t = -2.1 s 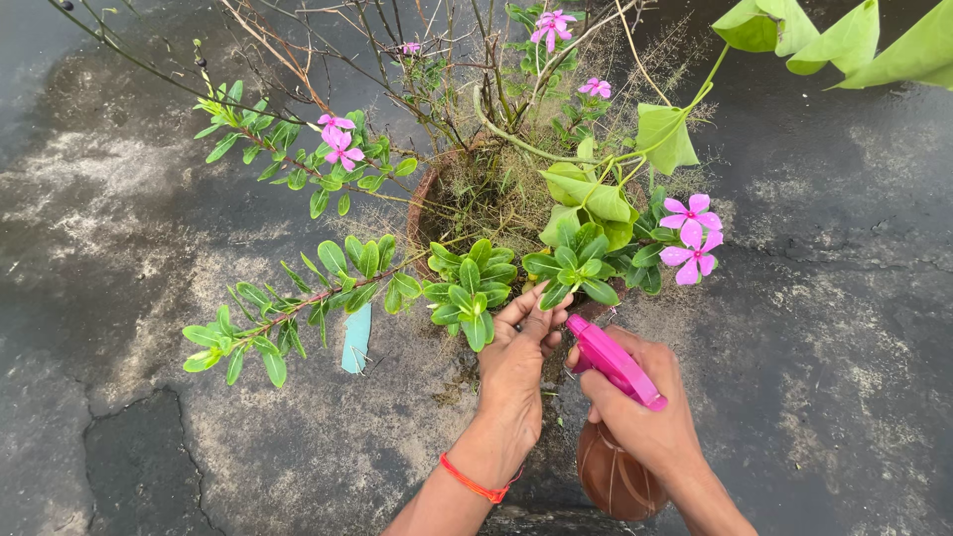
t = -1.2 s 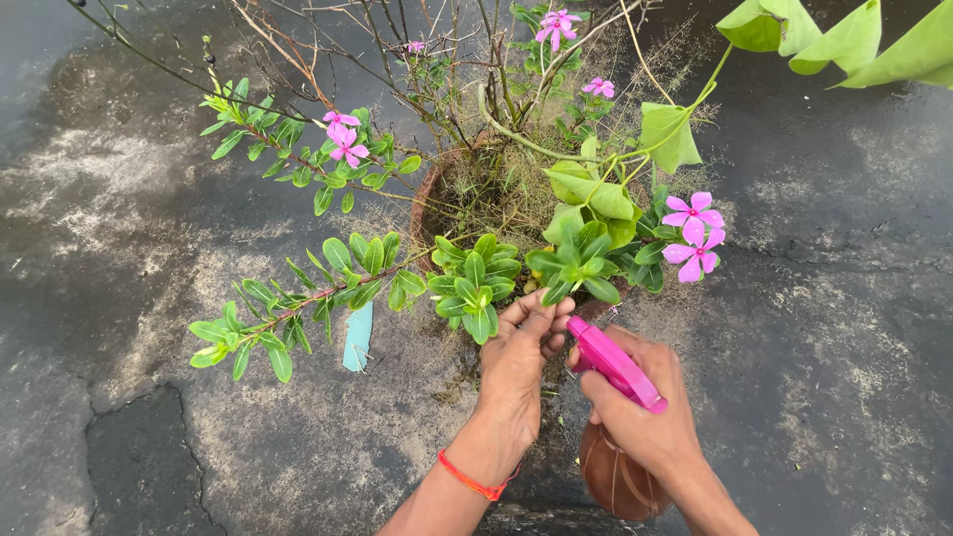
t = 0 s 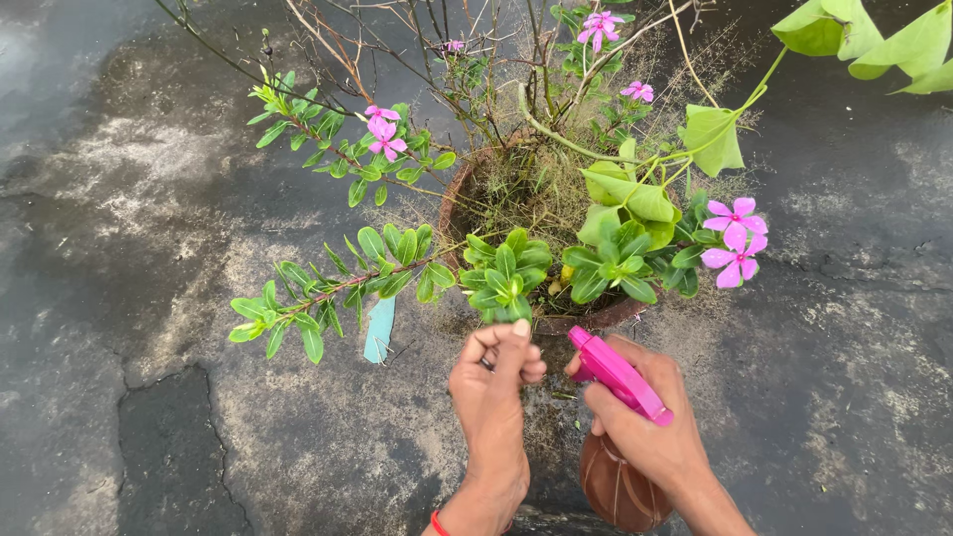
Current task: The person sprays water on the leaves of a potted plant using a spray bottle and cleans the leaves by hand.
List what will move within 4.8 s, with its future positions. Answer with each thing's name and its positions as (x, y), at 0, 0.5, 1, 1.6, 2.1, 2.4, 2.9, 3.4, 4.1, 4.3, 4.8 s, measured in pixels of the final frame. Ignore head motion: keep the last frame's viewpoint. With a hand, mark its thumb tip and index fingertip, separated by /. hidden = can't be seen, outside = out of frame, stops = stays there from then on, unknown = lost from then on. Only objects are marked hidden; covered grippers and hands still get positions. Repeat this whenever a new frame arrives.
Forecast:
brown spray bottle with pink trigger head: (630, 389) (614, 386) (601, 379) (602, 389) (606, 385) (609, 387) (601, 396) (604, 397) (577, 394) (578, 387) (613, 386)
left hand: (520, 332)/(524, 335) (495, 328)/(496, 308) (517, 319)/(515, 307) (507, 322)/(514, 328) (492, 332)/(503, 322) (521, 325)/(515, 315) (510, 315)/(518, 315) (504, 318)/(486, 310) (493, 314)/(494, 300) (493, 316)/(494, 302) (485, 340)/(486, 309)
right hand: (592, 389)/(577, 375) (580, 389)/(561, 371) (569, 381)/(558, 366) (570, 393)/(558, 383) (569, 389)/(553, 370) (571, 391)/(554, 372) (568, 401)/(567, 386) (573, 404)/(557, 383) (547, 396)/(539, 377) (550, 386)/(546, 374) (577, 392)/(570, 387)

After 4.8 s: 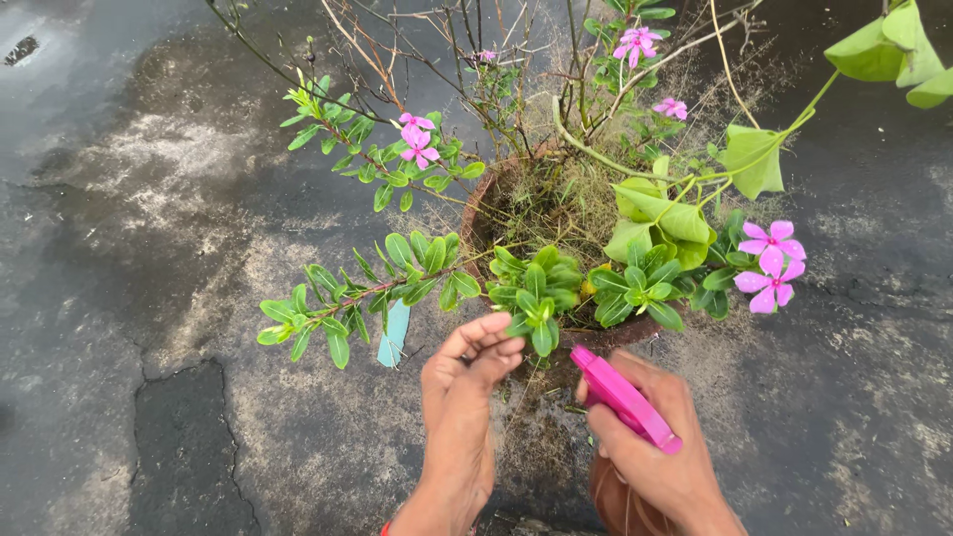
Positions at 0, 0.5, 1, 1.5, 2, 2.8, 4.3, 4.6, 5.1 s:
brown spray bottle with pink trigger head: (634, 408) (620, 416) (591, 406) (596, 402) (603, 403) (613, 411) (610, 377) (629, 379) (636, 382)
left hand: (506, 353)/(508, 322) (504, 340)/(502, 331) (510, 335)/(513, 321) (500, 326)/(508, 319) (516, 328)/(513, 317) (506, 343)/(504, 319) (539, 302)/(541, 288) (532, 293)/(531, 274) (536, 291)/(549, 294)
right hand: (598, 412)/(590, 406) (588, 420)/(581, 407) (562, 406)/(566, 398) (567, 402)/(567, 395) (574, 407)/(572, 396) (580, 414)/(573, 403) (580, 380)/(576, 373) (596, 382)/(588, 370) (600, 384)/(587, 371)

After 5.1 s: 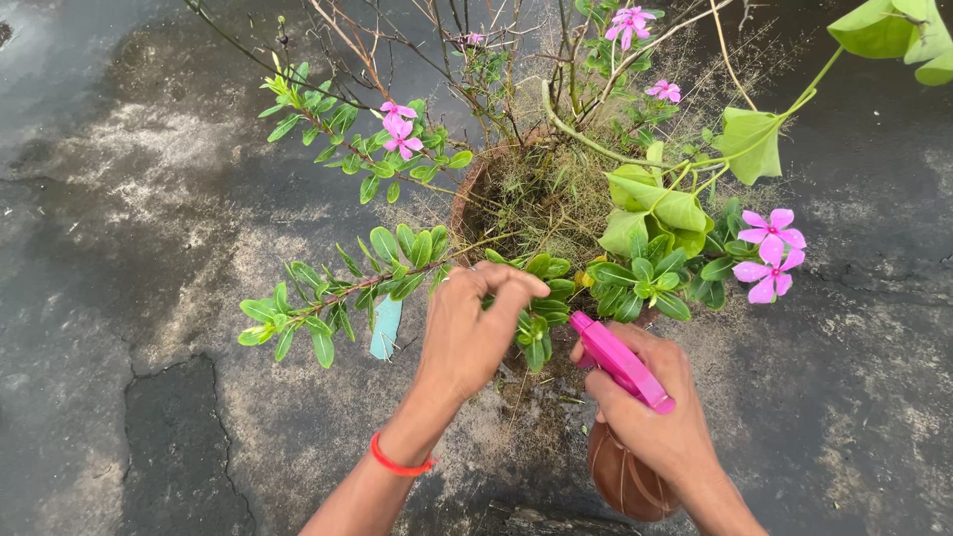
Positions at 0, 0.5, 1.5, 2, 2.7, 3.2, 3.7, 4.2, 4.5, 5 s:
brown spray bottle with pink trigger head: (631, 374) (626, 375) (661, 389) (676, 393) (677, 406) (676, 384) (675, 391) (698, 401) (699, 402) (706, 396)
left hand: (527, 282)/(541, 285) (546, 319)/(533, 302) (600, 315)/(587, 287) (586, 314)/(600, 298) (581, 284)/(586, 255) (593, 290)/(592, 282) (579, 292)/(591, 286) (591, 300)/(585, 299) (592, 306)/(591, 290) (631, 303)/(614, 288)
right hand: (595, 376)/(581, 363) (588, 381)/(580, 361) (621, 390)/(606, 367) (637, 394)/(627, 381) (636, 405)/(622, 387) (637, 380)/(629, 372) (637, 387)/(629, 376) (651, 402)/(642, 389) (652, 402)/(644, 389) (660, 397)/(650, 381)

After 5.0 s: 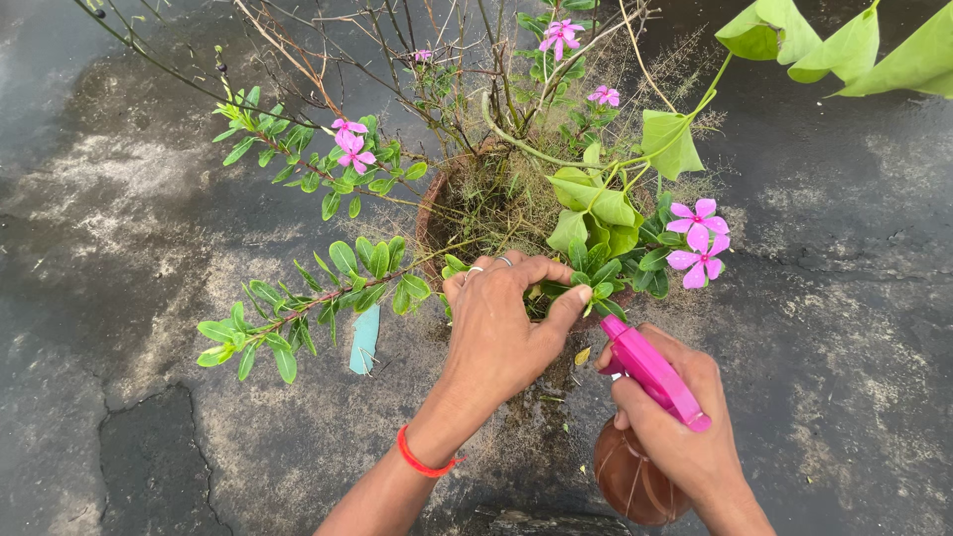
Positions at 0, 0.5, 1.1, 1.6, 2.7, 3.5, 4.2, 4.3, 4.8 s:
brown spray bottle with pink trigger head: (661, 383) (661, 382) (669, 369) (668, 375) (668, 373) (718, 375) (720, 341) (718, 335) (717, 327)
left hand: (581, 298)/(567, 285) (558, 278)/(557, 281) (597, 286)/(583, 280) (599, 291)/(578, 293) (563, 264)/(554, 272) (622, 285)/(631, 257) (653, 264)/(641, 263) (646, 266)/(642, 257) (653, 256)/(644, 250)
right hand: (618, 387)/(608, 372) (618, 383)/(610, 377) (626, 371)/(617, 359) (627, 377)/(617, 368) (632, 373)/(620, 369) (674, 377)/(656, 357) (681, 345)/(665, 333) (678, 339)/(664, 325) (676, 327)/(664, 314)

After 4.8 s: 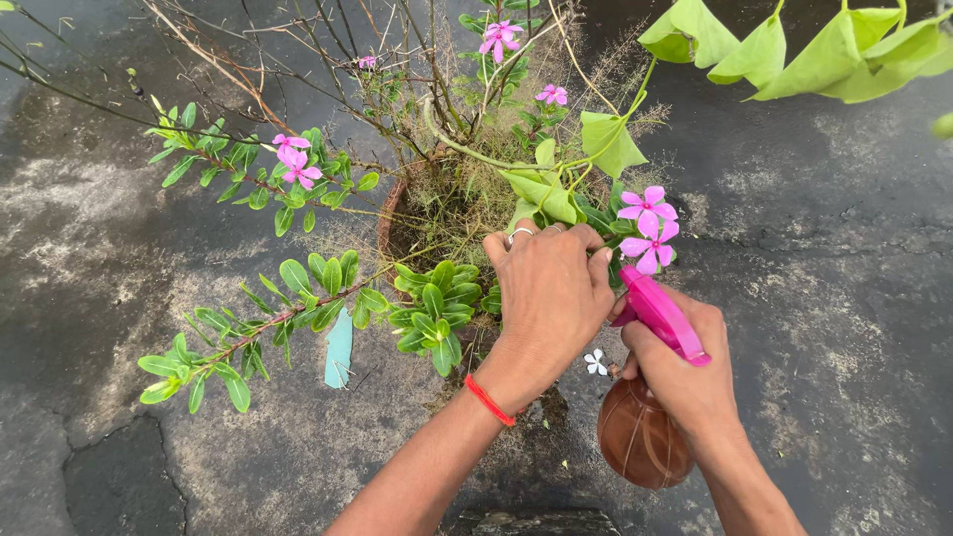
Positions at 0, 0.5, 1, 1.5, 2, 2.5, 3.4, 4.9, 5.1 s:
brown spray bottle with pink trigger head: (669, 325) (671, 332) (673, 349) (689, 342) (680, 344) (667, 346) (673, 352) (661, 365) (660, 373)
left hand: (602, 258)/(593, 253) (600, 263)/(590, 270) (584, 269)/(589, 255) (648, 359)/(659, 324) (603, 310)/(591, 301) (593, 276)/(586, 282) (612, 289)/(607, 285) (585, 316)/(587, 292) (578, 343)/(568, 317)
right hand: (630, 327)/(619, 314) (633, 331)/(624, 329) (632, 354)/(621, 341) (653, 343)/(641, 323) (641, 348)/(632, 332) (630, 349)/(621, 341) (637, 352)/(627, 345) (624, 368)/(614, 363) (623, 376)/(614, 369)

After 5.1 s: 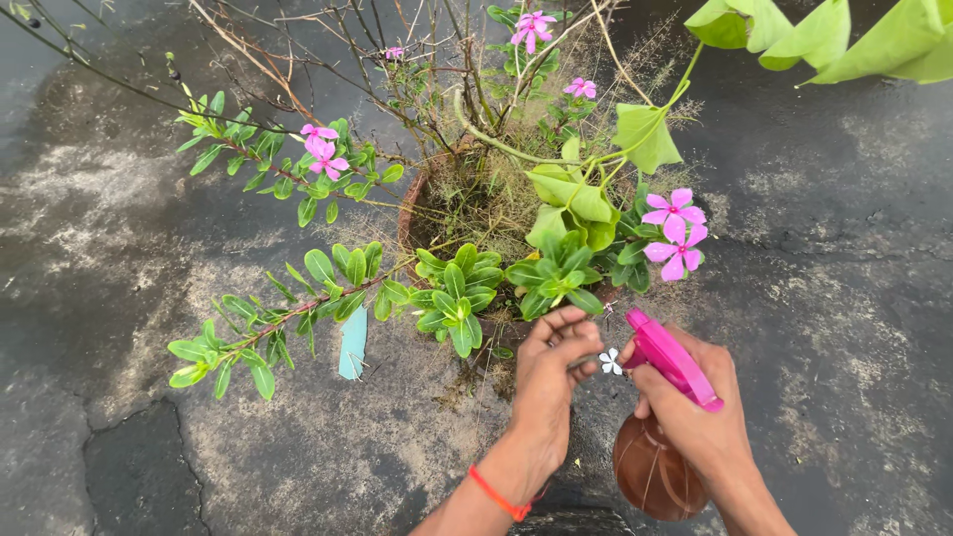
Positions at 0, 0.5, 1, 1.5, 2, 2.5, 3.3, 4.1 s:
brown spray bottle with pink trigger head: (679, 369) (670, 377) (653, 384) (646, 388) (642, 386) (630, 388) (631, 384) (622, 386)
left hand: (596, 337)/(585, 311) (594, 317)/(588, 289) (570, 306)/(576, 300) (567, 307)/(576, 317) (569, 322)/(551, 322) (545, 313)/(542, 309) (552, 319)/(543, 299) (529, 329)/(523, 304)
right hand: (640, 372)/(631, 364) (629, 381)/(619, 365) (611, 388)/(602, 373) (607, 389)/(596, 380) (601, 393)/(591, 379) (591, 393)/(583, 378) (591, 389)/(582, 377) (585, 391)/(574, 381)

